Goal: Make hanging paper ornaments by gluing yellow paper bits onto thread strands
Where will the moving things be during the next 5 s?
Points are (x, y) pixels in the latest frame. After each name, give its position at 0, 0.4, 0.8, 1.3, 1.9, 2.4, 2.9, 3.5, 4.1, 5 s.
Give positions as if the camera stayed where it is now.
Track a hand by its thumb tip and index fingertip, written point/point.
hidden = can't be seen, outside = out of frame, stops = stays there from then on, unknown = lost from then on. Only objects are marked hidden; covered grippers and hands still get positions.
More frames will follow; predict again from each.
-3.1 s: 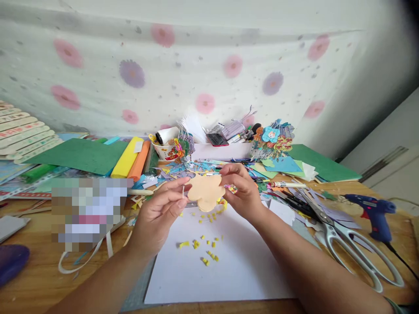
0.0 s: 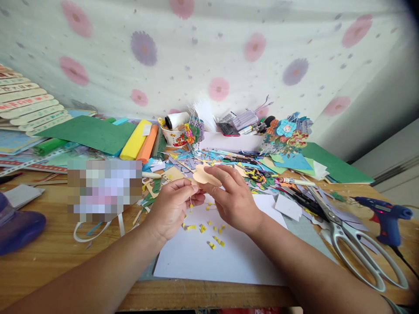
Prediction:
peach paper flower cutout with hanging thread: (204, 177) (203, 177) (200, 175) (199, 167) (199, 172) (206, 175) stops
blue hot glue gun: (386, 215) (386, 215) (386, 215) (386, 215) (400, 189) (255, 199) (243, 201) stops
left hand: (202, 186)/(198, 191) (198, 181)/(198, 187) (199, 185)/(196, 188) (192, 175)/(190, 175) (195, 182)/(192, 181) (201, 186)/(198, 189) (205, 189)/(204, 192) stops
right hand: (212, 190)/(199, 186) (211, 189)/(198, 186) (215, 188)/(202, 186) (385, 191)/(377, 184) (377, 193)/(379, 198) (242, 219)/(242, 216) (231, 216)/(237, 219) (230, 216)/(221, 197) (233, 218)/(229, 214) (233, 219)/(237, 216)

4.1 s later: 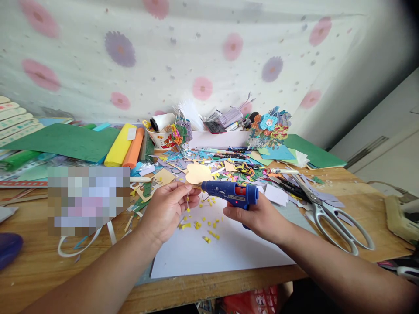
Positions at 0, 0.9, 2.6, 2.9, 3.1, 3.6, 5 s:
peach paper flower cutout with hanging thread: (197, 174) (197, 174) (189, 170) (189, 169) (192, 170) stops
blue hot glue gun: (232, 193) (232, 196) (360, 172) (364, 186) (362, 194) stops
thread strand with yellow paper bits: (217, 195) (217, 195) (217, 195) (217, 195) (217, 195) (217, 195) (241, 201)
left hand: (196, 185)/(192, 189) (195, 185)/(193, 188) (185, 181)/(181, 177) (184, 180)/(183, 177) (189, 180)/(184, 176) stops
right hand: (223, 210)/(220, 207) (224, 211)/(228, 208) (340, 174)/(344, 178) (352, 186)/(362, 191) (358, 171)/(369, 170) (235, 196)/(226, 191) (255, 193)/(256, 193)

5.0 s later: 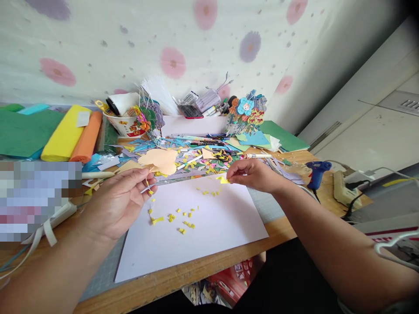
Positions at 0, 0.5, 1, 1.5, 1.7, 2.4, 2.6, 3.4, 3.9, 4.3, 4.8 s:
peach paper flower cutout with hanging thread: (159, 161) (159, 162) (160, 161) (160, 162) (161, 162) (158, 162) (160, 165) (142, 160) (143, 160) stops
thread strand with yellow paper bits: hidden hidden hidden hidden hidden hidden (207, 206) (154, 194) stops
left hand: (152, 171)/(146, 169) (153, 172)/(148, 169) (153, 171)/(148, 169) (153, 172)/(147, 170) (153, 171)/(148, 170) (152, 171)/(147, 169) (153, 174)/(150, 176) (140, 171)/(140, 173) (141, 172)/(140, 174) (140, 171)/(142, 172) (141, 172)/(140, 178)
right hand: (228, 181)/(229, 181) (229, 174)/(231, 174) (229, 166)/(230, 167) (220, 199)/(217, 204) (217, 194)/(215, 198) (222, 203)/(219, 208) (211, 202)/(212, 203) (163, 175)/(158, 183) (161, 171)/(156, 181) (155, 176)/(149, 173) (152, 181)/(147, 180)

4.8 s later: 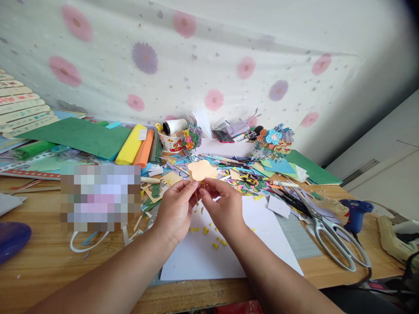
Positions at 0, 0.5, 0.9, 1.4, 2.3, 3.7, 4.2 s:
peach paper flower cutout with hanging thread: (202, 171) (204, 175) (205, 175) (205, 175) (210, 174) stops
thread strand with yellow paper bits: (202, 202) (196, 203) (199, 204) (202, 201) (204, 202) (206, 193) (206, 192)
left hand: (202, 181)/(197, 186) (200, 184)/(196, 189) (201, 184)/(198, 185) (201, 183)/(200, 184) (211, 189)/(204, 189) (203, 181)/(202, 185) (203, 180)/(200, 185)
right hand: (203, 190)/(198, 188) (212, 194)/(198, 186) (214, 191)/(204, 186) (216, 186)/(204, 187) (216, 187)/(203, 183) (219, 187)/(206, 187) (217, 187)/(207, 184)

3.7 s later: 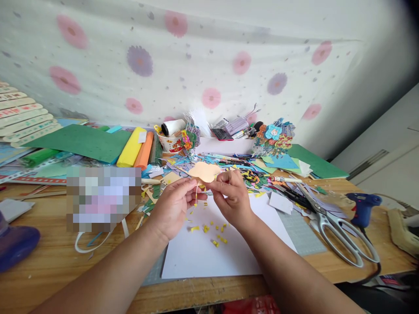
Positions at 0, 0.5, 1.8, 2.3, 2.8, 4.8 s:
right hand: (216, 186)/(203, 186) (214, 186)/(204, 184) (209, 196)/(201, 196) (208, 191)/(204, 194) (211, 181)/(209, 185) outside

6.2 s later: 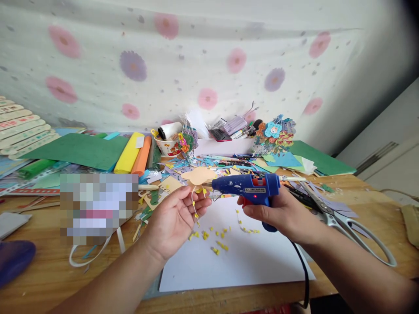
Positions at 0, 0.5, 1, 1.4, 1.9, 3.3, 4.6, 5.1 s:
blue hot glue gun: (252, 188) (250, 189) (250, 190) (249, 191) (249, 191) (253, 192) (254, 196) (257, 195)
left hand: (190, 189)/(193, 195) (192, 189)/(196, 194) (195, 189)/(198, 197) (196, 189)/(198, 193) (198, 190)/(198, 194) (194, 191)/(197, 194) stops
right hand: (242, 210)/(240, 204) (241, 212)/(240, 205) (241, 210)/(246, 210) (241, 210)/(249, 214) (242, 210)/(245, 211) (243, 211)/(247, 212) (244, 213)/(236, 206) (247, 213)/(248, 212)

